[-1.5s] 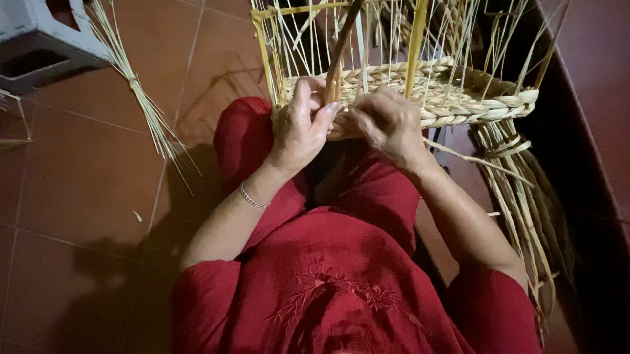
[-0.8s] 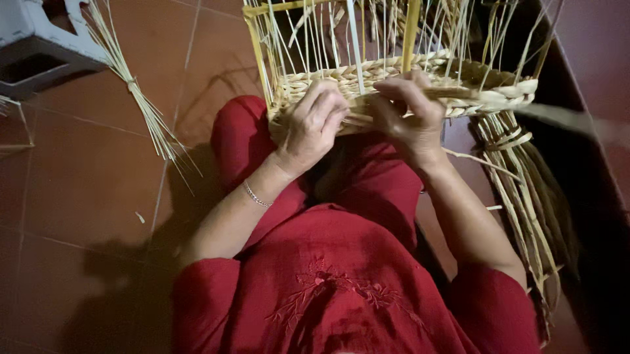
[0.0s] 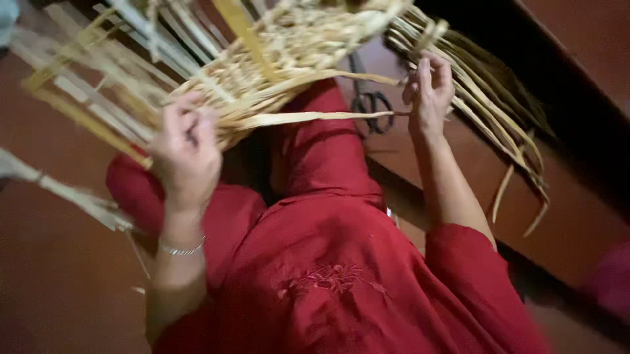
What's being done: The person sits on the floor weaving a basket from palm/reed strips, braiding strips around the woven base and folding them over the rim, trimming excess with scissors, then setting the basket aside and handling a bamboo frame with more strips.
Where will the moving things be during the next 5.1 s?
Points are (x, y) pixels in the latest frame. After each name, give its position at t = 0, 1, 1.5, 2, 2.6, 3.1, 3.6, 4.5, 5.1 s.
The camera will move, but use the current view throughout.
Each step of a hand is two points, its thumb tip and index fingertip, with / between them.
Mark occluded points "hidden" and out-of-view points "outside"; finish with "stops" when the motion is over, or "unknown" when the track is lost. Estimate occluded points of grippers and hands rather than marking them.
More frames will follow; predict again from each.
woven reed basket with bamboo frame: (261, 64) (261, 50) (258, 39) (252, 30) (256, 32) (258, 31) (259, 22) (256, 22) (264, 30)
long flat reed strip: hidden hidden (386, 13) outside outside outside outside outside outside
left hand: (204, 115)/(195, 103) (214, 120)/(211, 114) (234, 113)/(231, 112) (242, 113)/(236, 112) (222, 76)/(178, 41) (239, 106)/(238, 72) (235, 82)/(227, 80) (251, 86)/(246, 70) (245, 74)/(238, 73)
right hand: (427, 61)/(424, 56) (545, 21)/(534, 26) (251, 74)/(271, 58) (237, 47)/(253, 42) (282, 93)/(277, 67) (305, 53)/(296, 54) (248, 44)/(237, 38) (246, 78)/(242, 42) (270, 88)/(279, 77)

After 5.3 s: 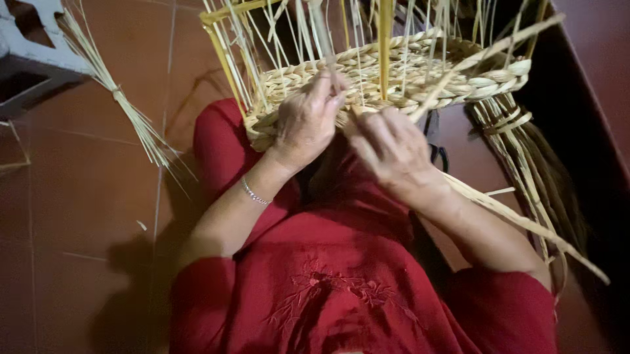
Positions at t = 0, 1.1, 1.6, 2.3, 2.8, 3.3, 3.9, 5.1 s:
woven reed basket with bamboo frame: (382, 74) (382, 72) (362, 74) (373, 77) stops
long flat reed strip: (468, 63) (435, 96) (412, 104) (440, 114) (412, 112) (453, 115) (500, 53) (505, 71)
left hand: (339, 94)/(338, 87) (335, 90)/(337, 78) (316, 71)/(314, 51) (340, 103)/(351, 97) (340, 107)/(340, 99) (335, 100)/(327, 85) (353, 107)/(353, 101) (363, 117)/(353, 98)
right hand: (360, 137)/(350, 125) (477, 90)/(506, 94) (451, 114)/(473, 116) (388, 162)/(395, 153) (370, 113)/(374, 106) (354, 111)/(356, 102) (369, 92)/(388, 76) (370, 110)/(380, 96)

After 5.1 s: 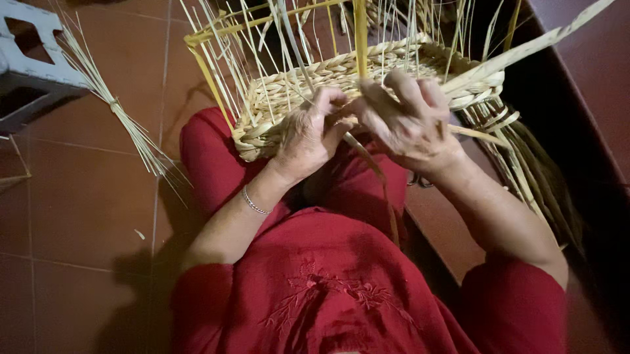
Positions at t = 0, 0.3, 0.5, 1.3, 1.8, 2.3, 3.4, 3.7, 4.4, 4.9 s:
woven reed basket with bamboo frame: (362, 77) (363, 76) (364, 78) (364, 76) (358, 74) (340, 70) (349, 67) (350, 65) (345, 64) (343, 68)
long flat reed strip: (487, 69) (380, 104) (379, 105) (459, 100) (436, 86) (417, 94) (420, 92) (420, 97) (405, 100) (401, 104)
left hand: (354, 119)/(342, 101) (354, 113)/(348, 98) (349, 102)/(349, 98) (329, 91)/(316, 59) (242, 114)/(238, 111) (228, 70)/(224, 57) (327, 91)/(327, 78) (351, 47)/(352, 42) (351, 7)/(349, 20) (335, 10)/outside
right hand: (359, 112)/(368, 97) (373, 104)/(398, 102) (383, 101)/(393, 107) (452, 105)/(476, 100) (483, 83)/(504, 81) (453, 103)/(477, 119) (452, 99)/(477, 112) (443, 103)/(468, 114) (434, 106)/(459, 119) (432, 107)/(458, 123)

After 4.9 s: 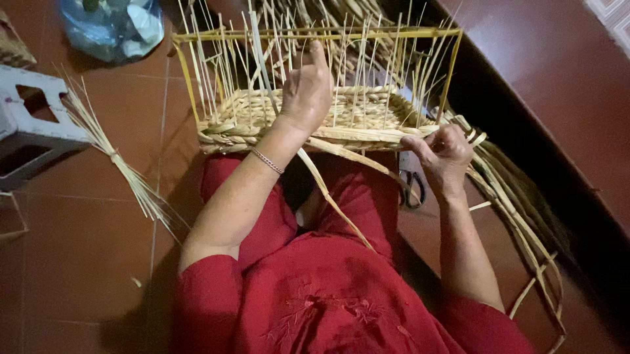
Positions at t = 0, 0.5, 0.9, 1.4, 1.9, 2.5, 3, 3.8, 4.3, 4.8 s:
woven reed basket with bamboo frame: (325, 108) (328, 113) (322, 113) (324, 108) (322, 108) (322, 105) (323, 112) (321, 110) (323, 112) (320, 122)
long flat reed strip: (379, 136) (385, 135) (393, 133) (397, 129) (414, 135) (423, 144) (433, 162) hidden hidden hidden
left hand: (314, 62)/(314, 33) (296, 109)/(313, 96) (308, 148)/(330, 128) (315, 143)/(325, 136) (316, 110)/(307, 94) (325, 120)/(323, 123) (334, 105)/(329, 111) (334, 112)/(329, 117) (328, 97)/(330, 95) (325, 114)/(323, 117)
right hand: (407, 137)/(432, 148) (421, 144)/(447, 146) (342, 193)/(368, 147) (375, 162)/(379, 152) (340, 101)/(338, 94) (339, 91)/(336, 64) (365, 111)/(361, 85) (368, 135)/(364, 125) (413, 150)/(401, 153) (412, 157)/(411, 172)

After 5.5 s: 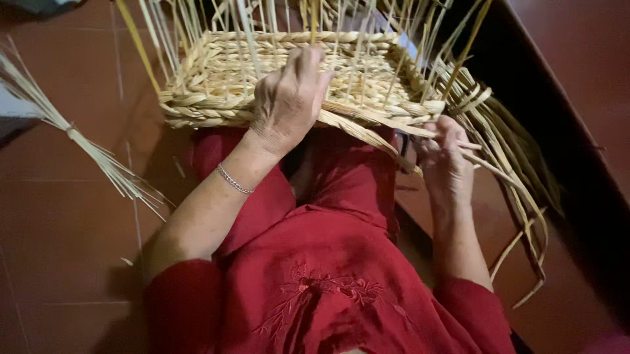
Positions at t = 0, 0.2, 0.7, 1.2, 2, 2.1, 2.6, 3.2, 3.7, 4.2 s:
left hand: (329, 74)/(316, 56) (333, 77)/(318, 79) (310, 104)/(330, 82) (332, 97)/(336, 87) (325, 85)/(317, 80) (325, 78)/(319, 72) (308, 78)/(328, 49) (328, 107)/(345, 80) (348, 125)/(346, 114) (349, 109)/(344, 102)
right hand: (454, 134)/(444, 122) (403, 154)/(401, 141) (400, 144)/(407, 134) (420, 72)/(424, 83) (353, 112)/(373, 116) (354, 112)/(373, 114) (362, 126)/(363, 123) (398, 119)/(403, 112) (390, 97)/(400, 97) (361, 98)/(382, 100)

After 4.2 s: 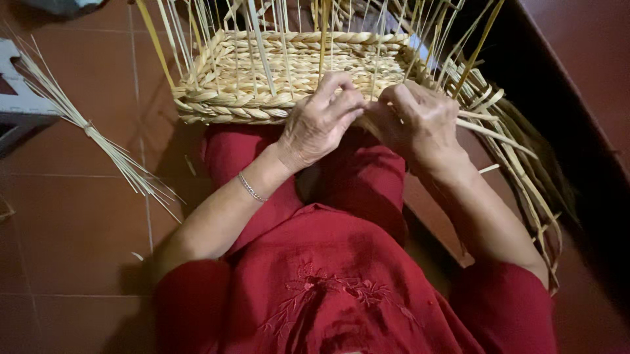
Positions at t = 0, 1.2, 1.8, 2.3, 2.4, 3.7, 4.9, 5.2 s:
left hand: (360, 111)/(355, 103) (363, 104)/(369, 95) (363, 110)/(374, 93) (359, 121)/(356, 115) (356, 115)/(357, 104) (367, 97)/(371, 93) (369, 119)/(370, 111) (384, 96)/(379, 88)
right hand: (373, 100)/(394, 102) (392, 102)/(396, 83) (376, 125)/(377, 113) (394, 96)/(405, 99) (395, 99)/(405, 105) (399, 114)/(408, 95) (412, 105)/(419, 102) (424, 134)/(430, 124)

